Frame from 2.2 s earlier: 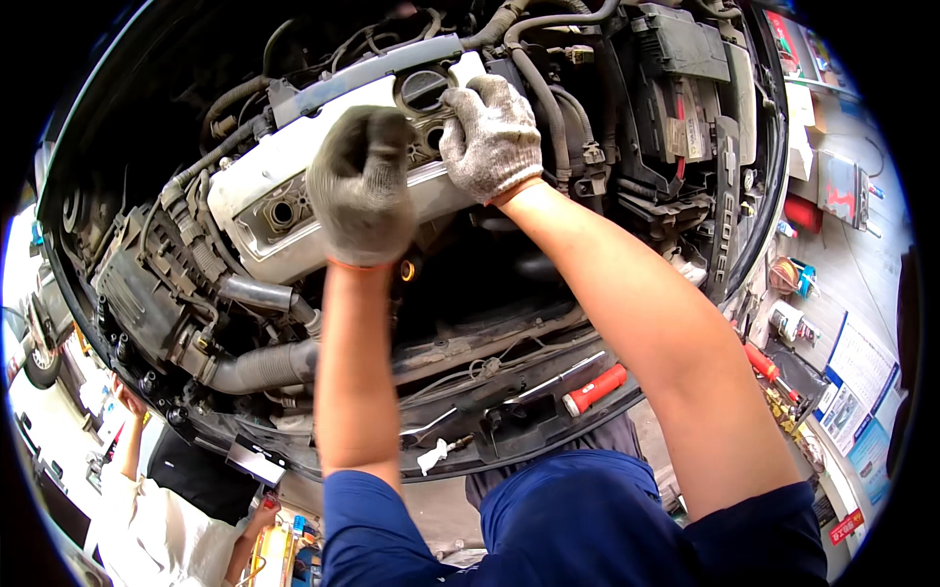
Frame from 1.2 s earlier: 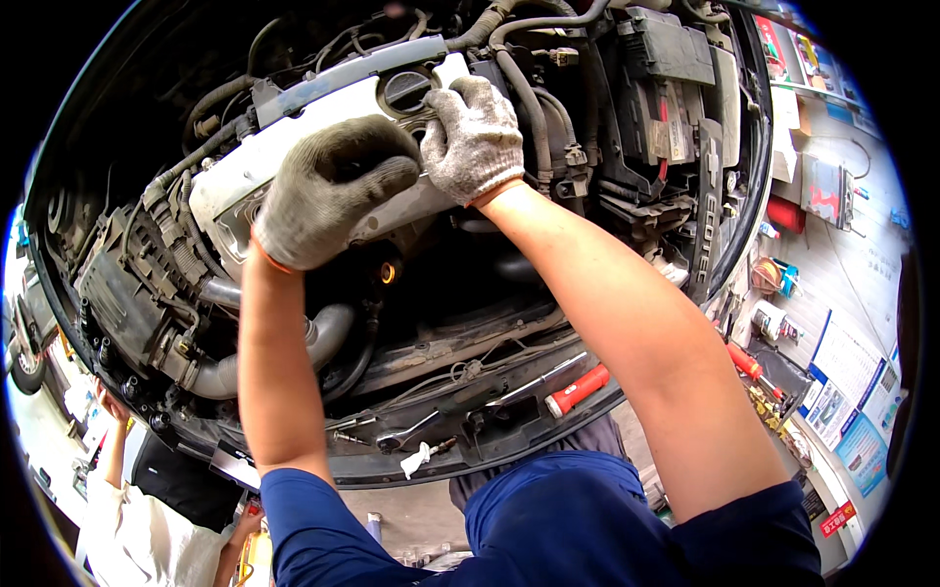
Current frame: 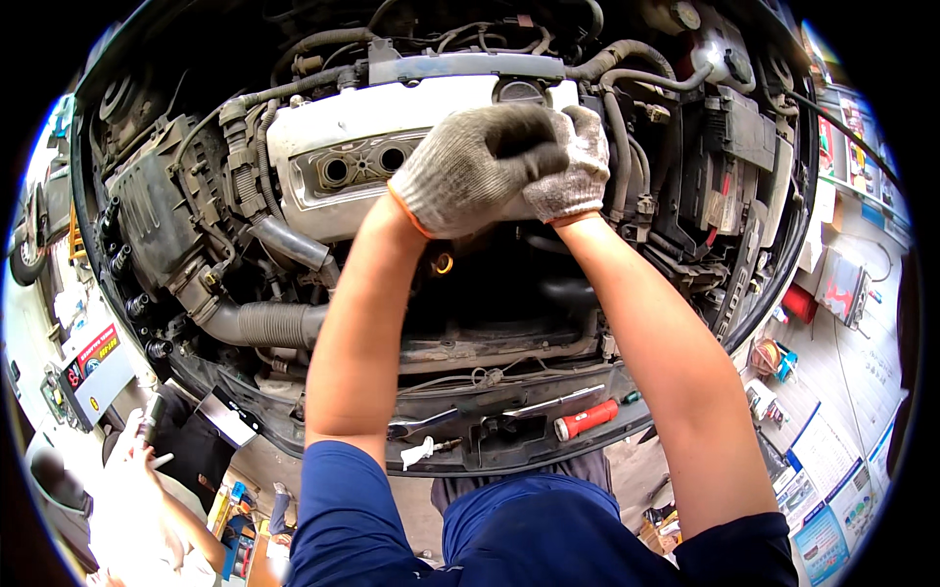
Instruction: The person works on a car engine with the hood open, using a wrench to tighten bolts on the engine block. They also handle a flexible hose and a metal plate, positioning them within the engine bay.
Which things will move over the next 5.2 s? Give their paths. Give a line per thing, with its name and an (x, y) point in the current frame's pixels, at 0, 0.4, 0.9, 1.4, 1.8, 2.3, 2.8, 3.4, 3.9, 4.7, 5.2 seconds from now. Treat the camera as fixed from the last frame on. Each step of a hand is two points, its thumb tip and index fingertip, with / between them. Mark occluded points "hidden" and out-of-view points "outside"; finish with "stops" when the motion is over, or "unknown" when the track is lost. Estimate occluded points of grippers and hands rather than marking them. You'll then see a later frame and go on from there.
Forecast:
long metal socket extension bar: (515, 132) (501, 134) (480, 138) (495, 141) (490, 140) (474, 137) (480, 146) (495, 131) (497, 126) (490, 134) (502, 121)
left hand: (565, 157)/(550, 148) (564, 156)/(548, 143) (413, 126)/(480, 107) (409, 263)/(399, 252) (287, 371)/(271, 364) (266, 281)/(238, 267) (278, 269)/(266, 257) (271, 292)/(260, 285) (294, 346)/(285, 341) stops
right hand: (526, 143)/(538, 117) (527, 147)/(539, 119) (517, 157)/(471, 108) (521, 145)/(534, 122) (522, 135)/(514, 110) (540, 116)/(516, 100) (526, 140)/(489, 122) (512, 136)/(525, 112) (549, 125)/(539, 111) (529, 130)/(532, 113) (531, 117)/(535, 110)

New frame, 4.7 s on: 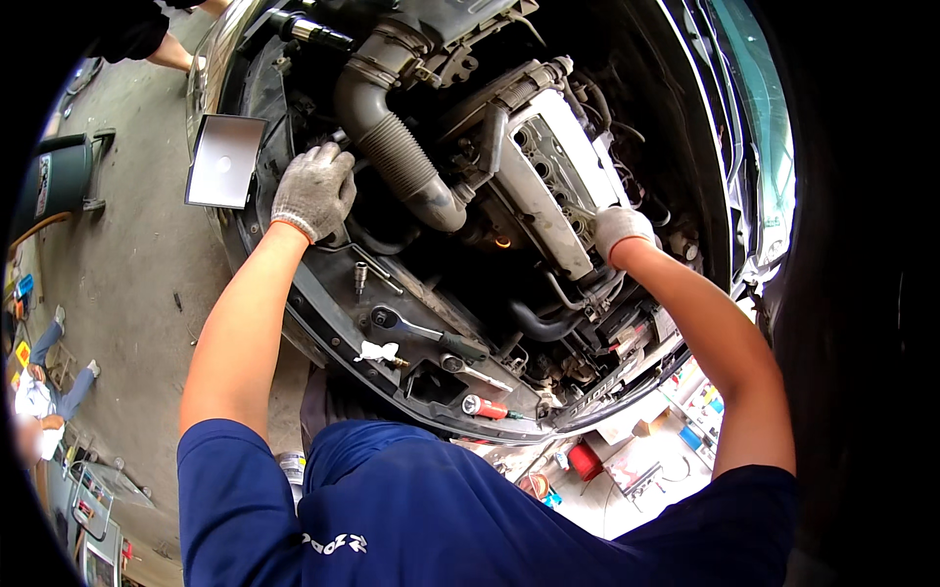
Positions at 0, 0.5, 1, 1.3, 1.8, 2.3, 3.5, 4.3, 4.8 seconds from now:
long metal socket extension bar: (580, 211) (582, 211) (586, 213) (578, 202) (583, 210) (585, 211) (657, 238) (669, 261) (619, 200)
left hand: (347, 174)/(347, 163) (347, 173)/(347, 160) (348, 175)/(348, 162) (343, 172)/(343, 161) (345, 175)/(345, 162) (344, 173)/(344, 162) (330, 172)/(330, 160) (290, 173)/(286, 156) (324, 176)/(322, 167)
right hand: (602, 231)/(605, 225) (600, 225)/(600, 223) (601, 232)/(601, 226) (601, 223)/(601, 213) (599, 227)/(600, 214) (601, 226)/(600, 226) (689, 248)/(685, 248) (675, 279)/(683, 278) (622, 217)/(635, 211)

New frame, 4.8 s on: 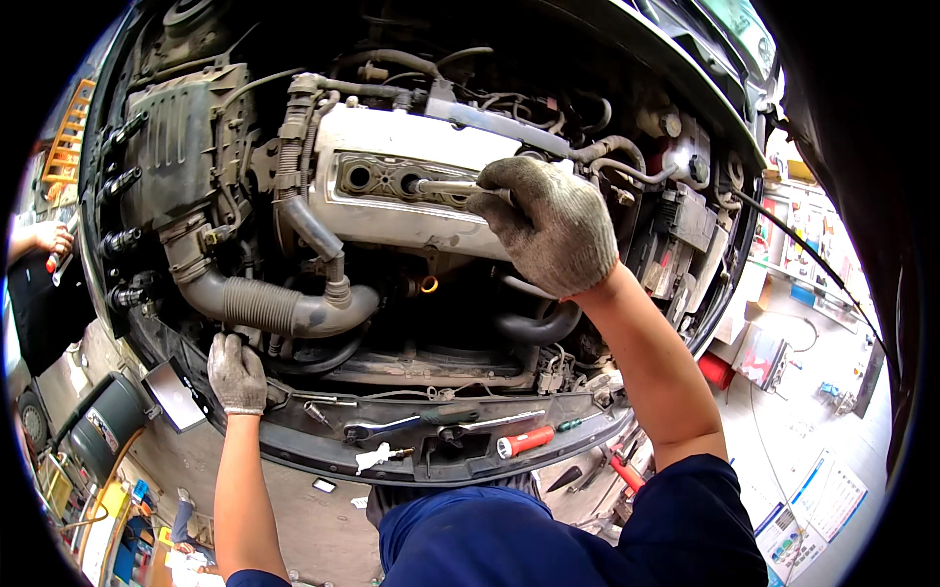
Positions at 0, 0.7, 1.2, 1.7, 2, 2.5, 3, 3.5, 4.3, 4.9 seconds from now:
long metal socket extension bar: (449, 186) (416, 188) (414, 183) (448, 161) (465, 151) (456, 156) (466, 164) (430, 189) (433, 180) (441, 179)
left hand: (245, 348)/(239, 342) (252, 341)/(246, 338) (257, 336)/(251, 327) (259, 335)/(252, 331) (266, 331)/(258, 324) (274, 323)/(266, 313) (263, 330)/(254, 322) stops
right hand: (473, 203)/(485, 179) (430, 196)/(436, 176) (457, 170)/(437, 162) (474, 175)/(447, 166) (486, 135)/(483, 125) (482, 141)/(469, 126) (484, 170)/(500, 163) (432, 194)/(455, 166) (460, 180)/(475, 154) (464, 176)/(480, 157)

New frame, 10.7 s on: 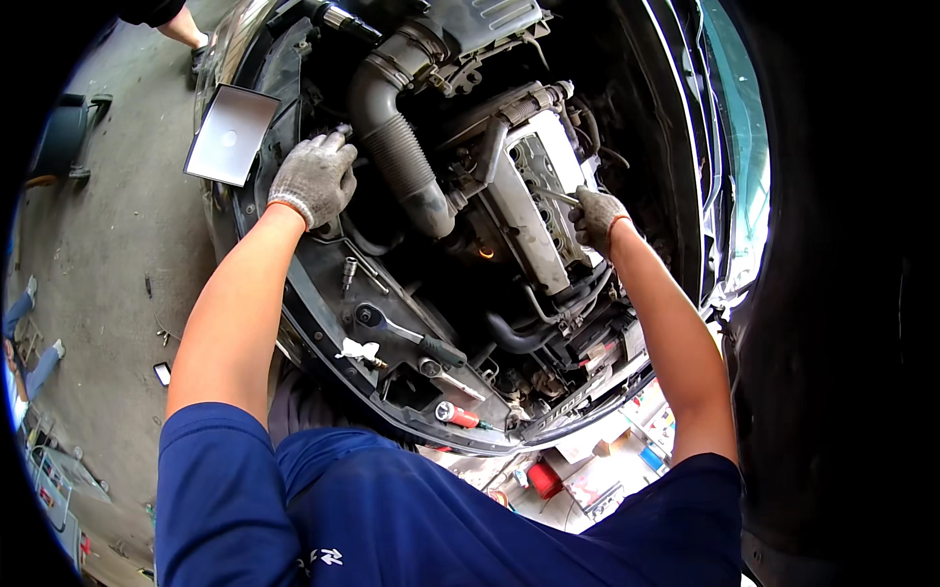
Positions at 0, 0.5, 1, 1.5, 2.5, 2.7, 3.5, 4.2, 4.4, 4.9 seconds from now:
long metal socket extension bar: (557, 195) (554, 200) (553, 207) (552, 199) (564, 166) (559, 165) (537, 160) (541, 160) stops
left hand: (347, 168)/(348, 155) (340, 169)/(341, 157) (342, 171)/(342, 159) (344, 169)/(345, 159) (325, 170)/(322, 162) (320, 170)/(321, 160) (331, 172)/(328, 163) (343, 173)/(342, 164) stops
right hand: (571, 202)/(568, 206) (563, 204)/(570, 194) (567, 218)/(574, 208) (556, 203)/(569, 205) (590, 179)/(588, 174) (575, 181)/(575, 175) (551, 166)/(555, 160) (568, 169)/(568, 159) (563, 167)/(575, 160) (557, 157)/(576, 162)

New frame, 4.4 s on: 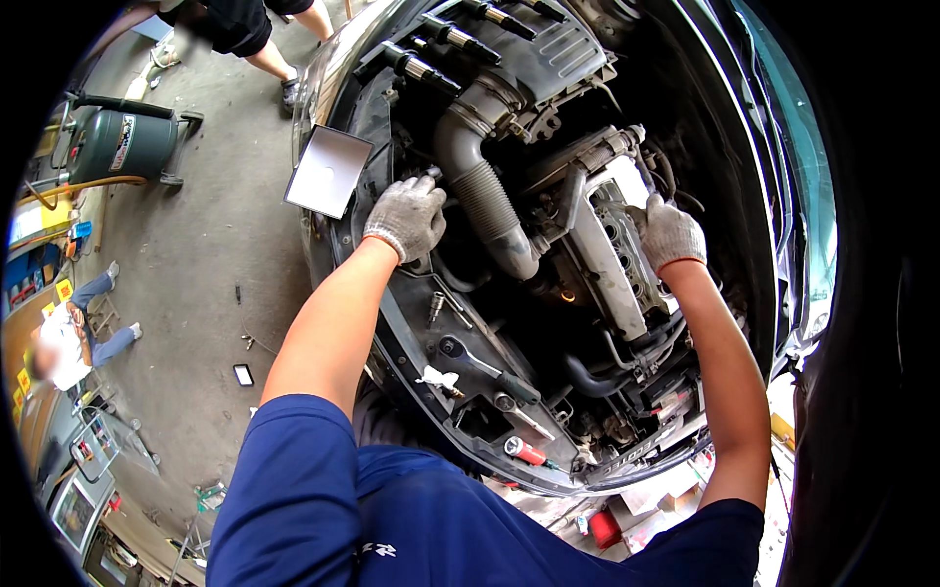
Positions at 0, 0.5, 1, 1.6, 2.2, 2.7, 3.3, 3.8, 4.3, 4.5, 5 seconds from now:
long metal socket extension bar: (620, 208) (624, 203) (617, 215) (601, 194) hidden hidden hidden hidden hidden hidden hidden
right hand: (641, 214)/(652, 207) (635, 204)/(654, 208) (639, 228)/(646, 228) (628, 223)/(627, 212) (612, 223)/(616, 221) (626, 231)/(626, 217) (641, 171)/(630, 171) (666, 189)/(656, 180) (609, 164)/(600, 163) (650, 170)/(638, 159) (608, 177)/(599, 172)

